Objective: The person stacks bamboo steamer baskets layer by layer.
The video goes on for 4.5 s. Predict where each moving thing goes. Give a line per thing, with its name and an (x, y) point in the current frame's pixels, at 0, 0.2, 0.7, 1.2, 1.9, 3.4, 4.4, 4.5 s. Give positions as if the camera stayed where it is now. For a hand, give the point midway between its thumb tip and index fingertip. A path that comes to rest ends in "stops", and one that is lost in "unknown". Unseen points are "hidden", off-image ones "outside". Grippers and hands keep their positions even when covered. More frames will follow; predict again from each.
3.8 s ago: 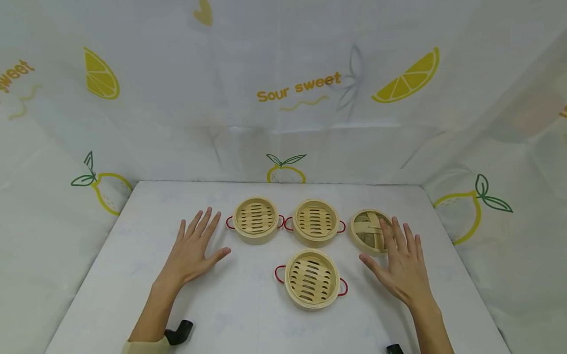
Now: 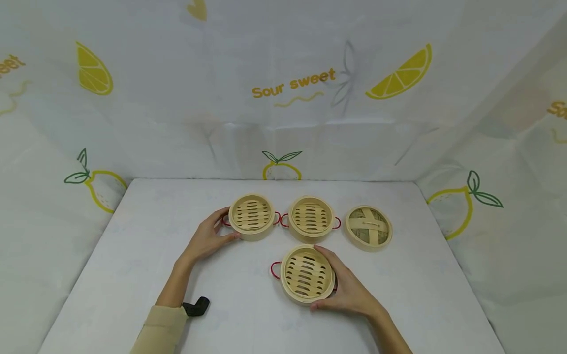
bamboo steamer basket with red handles: (307, 274) (307, 275) (306, 274) (306, 274) (303, 267) (287, 243) (281, 233) (280, 233)
right hand: (319, 276) (319, 277) (318, 276) (315, 277) (313, 269) (299, 245) (292, 235) (292, 234)

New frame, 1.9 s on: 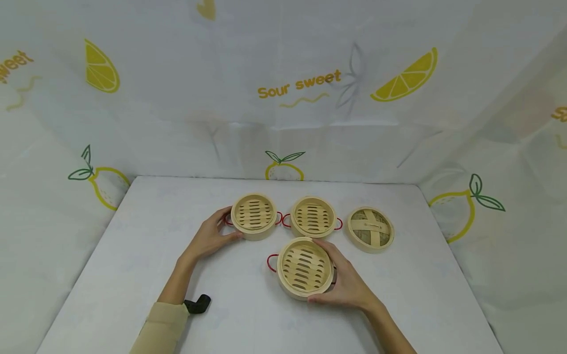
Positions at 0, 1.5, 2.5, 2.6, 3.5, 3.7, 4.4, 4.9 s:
bamboo steamer basket with red handles: (305, 267) (289, 243) (283, 233) (282, 233) (275, 227) (273, 226) (268, 223) (267, 222)
right hand: (316, 269) (301, 245) (295, 235) (294, 234) (286, 228) (285, 227) (279, 224) (277, 222)

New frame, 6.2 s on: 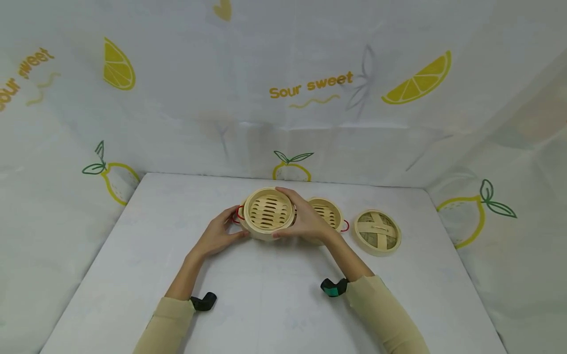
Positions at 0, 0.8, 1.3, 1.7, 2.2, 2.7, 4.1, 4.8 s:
bamboo steamer basket with red handles: (269, 212) (265, 208) (263, 206) stops
right hand: (280, 212) (276, 207) (274, 204) (272, 203) (271, 203) (271, 203) (273, 202) (302, 205)

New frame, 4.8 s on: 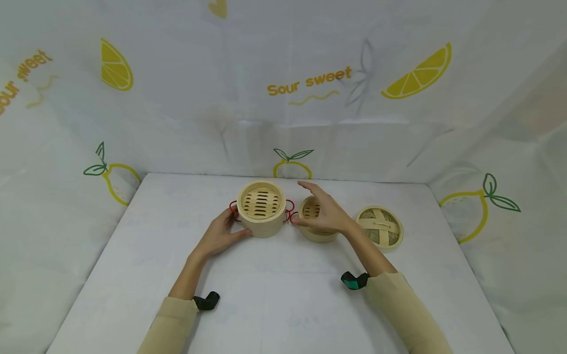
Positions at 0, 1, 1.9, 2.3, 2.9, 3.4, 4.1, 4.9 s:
bamboo steamer basket with red handles: (313, 213) (318, 216) (321, 212) (323, 210) (323, 203) (316, 198) (298, 199) (281, 198)
right hand: (302, 202) (324, 216) (329, 211) (331, 208) (331, 203) (324, 200) (307, 200) (291, 198)

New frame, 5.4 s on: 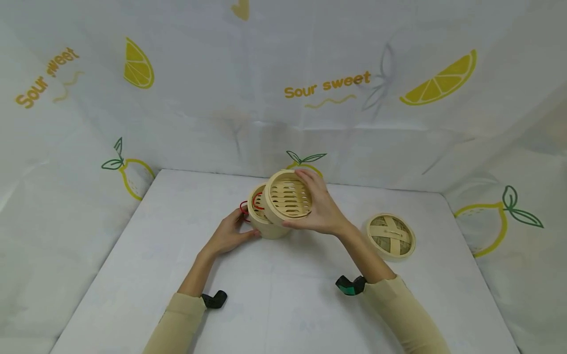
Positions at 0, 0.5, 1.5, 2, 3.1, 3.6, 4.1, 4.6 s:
bamboo steamer basket with red handles: (288, 198) (283, 197) (276, 196) (274, 196) stops
right hand: (295, 197) (290, 195) (282, 194) (280, 194) (276, 193) (276, 193) (276, 192) (283, 194)

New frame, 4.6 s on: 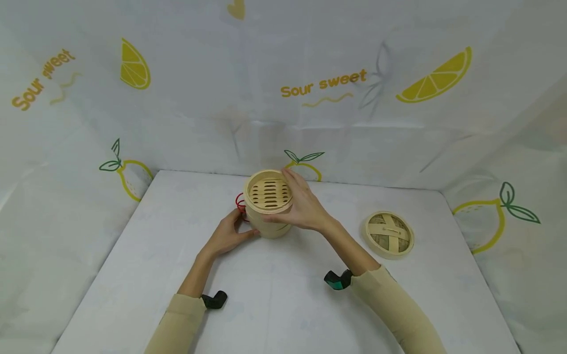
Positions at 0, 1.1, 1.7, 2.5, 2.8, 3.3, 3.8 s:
right hand: (281, 193) (325, 203) (362, 213) (387, 225) (393, 229) stops

